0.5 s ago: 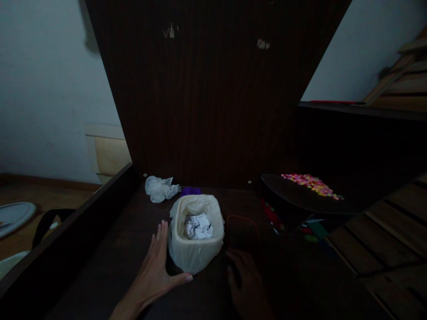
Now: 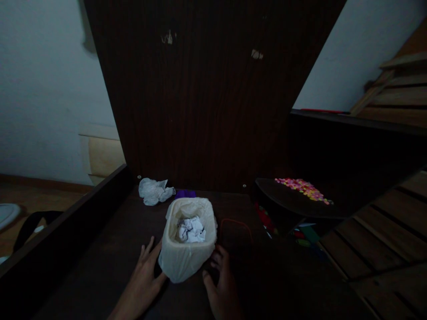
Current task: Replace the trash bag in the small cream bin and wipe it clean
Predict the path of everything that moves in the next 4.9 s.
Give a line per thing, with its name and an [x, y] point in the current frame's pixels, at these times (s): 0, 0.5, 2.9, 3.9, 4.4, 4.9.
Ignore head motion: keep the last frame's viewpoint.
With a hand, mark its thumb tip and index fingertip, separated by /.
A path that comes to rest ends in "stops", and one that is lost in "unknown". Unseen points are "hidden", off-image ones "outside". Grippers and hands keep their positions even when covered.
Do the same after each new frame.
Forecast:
white plastic trash bag with paper scraps: [188, 238] [186, 238] [203, 217] [194, 203] [192, 209] [195, 206]
left hand: [168, 265]/[169, 242] [168, 255]/[161, 246] [208, 227]/[188, 180] [175, 168]/[171, 164] [167, 193]/[163, 211] [179, 170]/[184, 174]
right hand: [207, 270]/[213, 245] [207, 258]/[215, 241] [186, 273]/[201, 241] [222, 194]/[218, 190] [218, 201]/[215, 220] [215, 184]/[209, 187]

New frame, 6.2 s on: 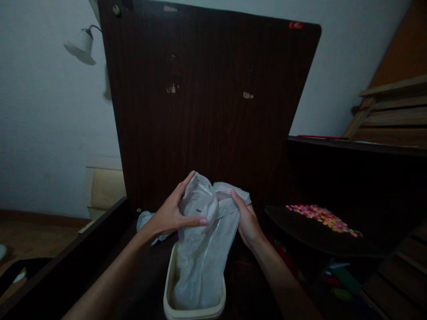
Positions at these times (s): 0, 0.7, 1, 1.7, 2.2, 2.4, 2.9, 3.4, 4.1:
white plastic trash bag with paper scraps: [206, 236] [204, 247] [207, 242] [210, 234] [206, 233] [208, 235] [208, 247] [204, 262] [202, 261]
left hand: [206, 219]/[195, 173] [218, 199]/[218, 201] [217, 225]/[203, 201] [210, 241]/[217, 216] [215, 228]/[215, 199] [213, 231]/[218, 212] [218, 231]/[221, 198] [223, 245]/[215, 221] [218, 236]/[216, 218]
right hand: [232, 189]/[222, 190] [208, 205]/[207, 196] [219, 200]/[221, 193] [244, 200]/[245, 189] [219, 205]/[222, 194] [231, 198]/[236, 188] [227, 232]/[197, 214] [218, 221]/[210, 219] [224, 240]/[220, 227]

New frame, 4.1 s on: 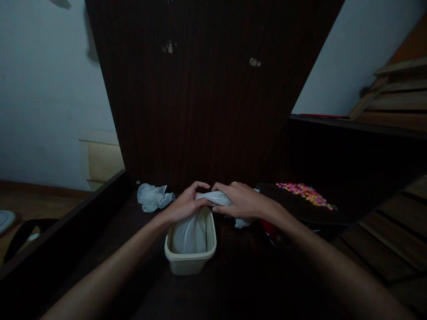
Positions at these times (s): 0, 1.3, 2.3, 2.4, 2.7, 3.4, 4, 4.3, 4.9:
white plastic trash bag with paper scraps: [197, 222] [201, 221] [202, 223] [203, 224] [209, 223] [210, 223] [214, 226] [217, 221] [233, 238]
left hand: [212, 203]/[211, 189] [210, 204]/[209, 205] [203, 215]/[215, 200] [204, 215]/[213, 207] [207, 219]/[206, 224] [205, 215]/[200, 226] [203, 218]/[206, 225] [209, 220]/[210, 218] [216, 211]/[211, 224]
right hand: [217, 207]/[214, 197] [249, 201]/[243, 185] [224, 216]/[210, 205] [223, 217]/[214, 217] [222, 217]/[222, 224] [211, 223]/[230, 233] [225, 248]/[234, 259] [231, 233]/[244, 250] [234, 224]/[223, 237]

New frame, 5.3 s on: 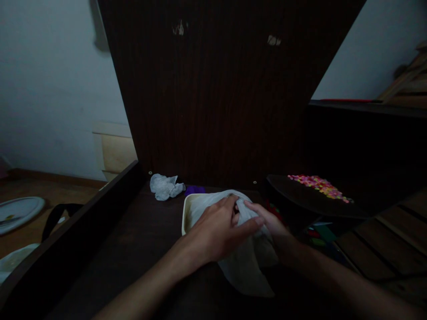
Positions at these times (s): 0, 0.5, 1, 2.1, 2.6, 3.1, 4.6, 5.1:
white plastic trash bag with paper scraps: [235, 224] [219, 215] [219, 220] [212, 213] [208, 209] [208, 207] [210, 210] [210, 213]
left hand: [263, 219]/[247, 215] [236, 224]/[245, 215] [238, 214]/[243, 209] [204, 200]/[211, 208] [206, 194]/[203, 194] [215, 186]/[209, 175] [214, 188]/[220, 192] [219, 198]/[221, 200]
right hand: [241, 202]/[234, 213] [239, 204]/[231, 207] [242, 193]/[238, 201] [221, 202]/[223, 189] [214, 201]/[220, 189] [215, 208]/[221, 195] [216, 201]/[220, 182] [220, 201]/[216, 184]

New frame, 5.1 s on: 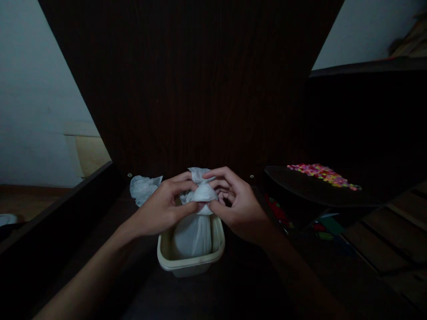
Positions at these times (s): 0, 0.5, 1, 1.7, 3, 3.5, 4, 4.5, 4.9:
white plastic trash bag with paper scraps: [195, 222] [195, 224] [195, 225] [196, 225] [198, 228] [197, 228] [200, 231] [195, 227] [196, 227]
left hand: [207, 201]/[209, 203] [199, 202]/[192, 194] [200, 202]/[194, 185] [198, 199]/[199, 184] [203, 206]/[208, 209] [203, 202]/[208, 207] [209, 211]/[212, 197] [207, 192]/[203, 172] [200, 194]/[204, 194]
right hand: [209, 204]/[202, 182] [211, 198]/[206, 177] [213, 197]/[198, 184] [214, 199]/[216, 188] [214, 197]/[212, 187] [215, 190]/[217, 187] [212, 196]/[215, 197] [200, 204]/[202, 189] [209, 194]/[206, 197]

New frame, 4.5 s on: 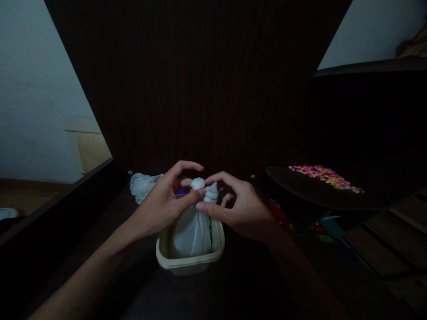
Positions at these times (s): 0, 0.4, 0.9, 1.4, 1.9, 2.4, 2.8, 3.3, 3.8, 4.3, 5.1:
left hand: [207, 191]/[203, 170] [200, 192]/[204, 193] [200, 209]/[197, 210] [207, 203]/[202, 196] [202, 209]/[202, 210] [200, 209]/[204, 205] [201, 207]/[203, 205] [201, 214]/[202, 214] [204, 209]/[204, 205] [196, 211]/[202, 211] [201, 211]/[203, 199]
right hand: [200, 202]/[202, 188] [209, 193]/[206, 196] [212, 185]/[211, 186] [206, 193]/[205, 192] [208, 189]/[209, 191] [212, 186]/[209, 184] [205, 198]/[204, 176] [218, 182]/[213, 182] [203, 220]/[204, 170] [221, 192]/[214, 170] [208, 193]/[212, 181]

